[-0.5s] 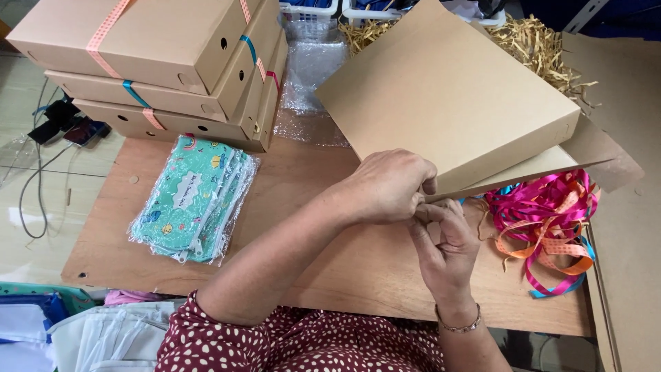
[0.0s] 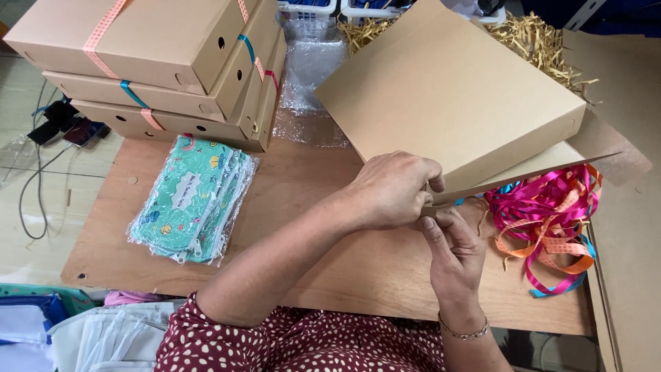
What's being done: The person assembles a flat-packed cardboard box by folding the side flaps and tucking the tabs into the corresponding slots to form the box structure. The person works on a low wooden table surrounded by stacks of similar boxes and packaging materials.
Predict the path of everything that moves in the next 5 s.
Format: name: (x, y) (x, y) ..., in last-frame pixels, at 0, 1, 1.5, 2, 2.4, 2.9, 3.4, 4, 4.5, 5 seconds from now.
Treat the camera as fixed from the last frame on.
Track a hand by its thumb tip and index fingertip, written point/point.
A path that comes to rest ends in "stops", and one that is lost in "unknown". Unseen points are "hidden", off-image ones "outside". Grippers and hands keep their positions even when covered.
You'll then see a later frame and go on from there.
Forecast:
partly folded brown cardboard box: (462, 107) (452, 105) (478, 95) (478, 102) (468, 106) (455, 108) (456, 107) (452, 110) (453, 108) (457, 105)
left hand: (417, 194)/(430, 195) (403, 202)/(409, 189) (405, 192)/(409, 187) (401, 183)/(414, 172) (403, 186)/(412, 179) (401, 207)/(418, 202) (407, 202)/(406, 202) (396, 205)/(392, 200) stops
right hand: (425, 226)/(421, 220) (431, 197)/(436, 194) (443, 215)/(460, 213) (446, 222)/(441, 230) (440, 225)/(424, 224) (421, 208)/(424, 221) (410, 212)/(412, 220) (399, 206)/(405, 215) (401, 207)/(402, 220) (396, 212)/(403, 216)

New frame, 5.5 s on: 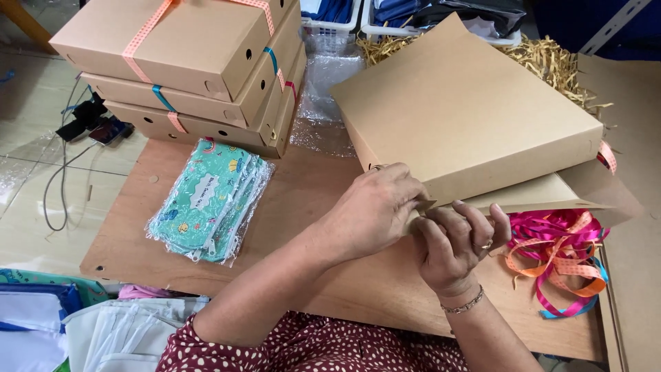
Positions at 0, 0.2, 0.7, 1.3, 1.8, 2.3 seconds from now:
partly folded brown cardboard box: (472, 118) (472, 118) (465, 126) stops
left hand: (418, 206)/(415, 204) (414, 204)/(416, 207) (406, 209)/(405, 211) (396, 210)/(397, 211) (399, 215)/(394, 213) (396, 218)/(393, 216)
right hand: (408, 218)/(418, 220) (410, 215)/(416, 220) (405, 214)/(408, 232) (403, 216)/(401, 221) (390, 222)/(396, 228) (396, 218)/(396, 233)

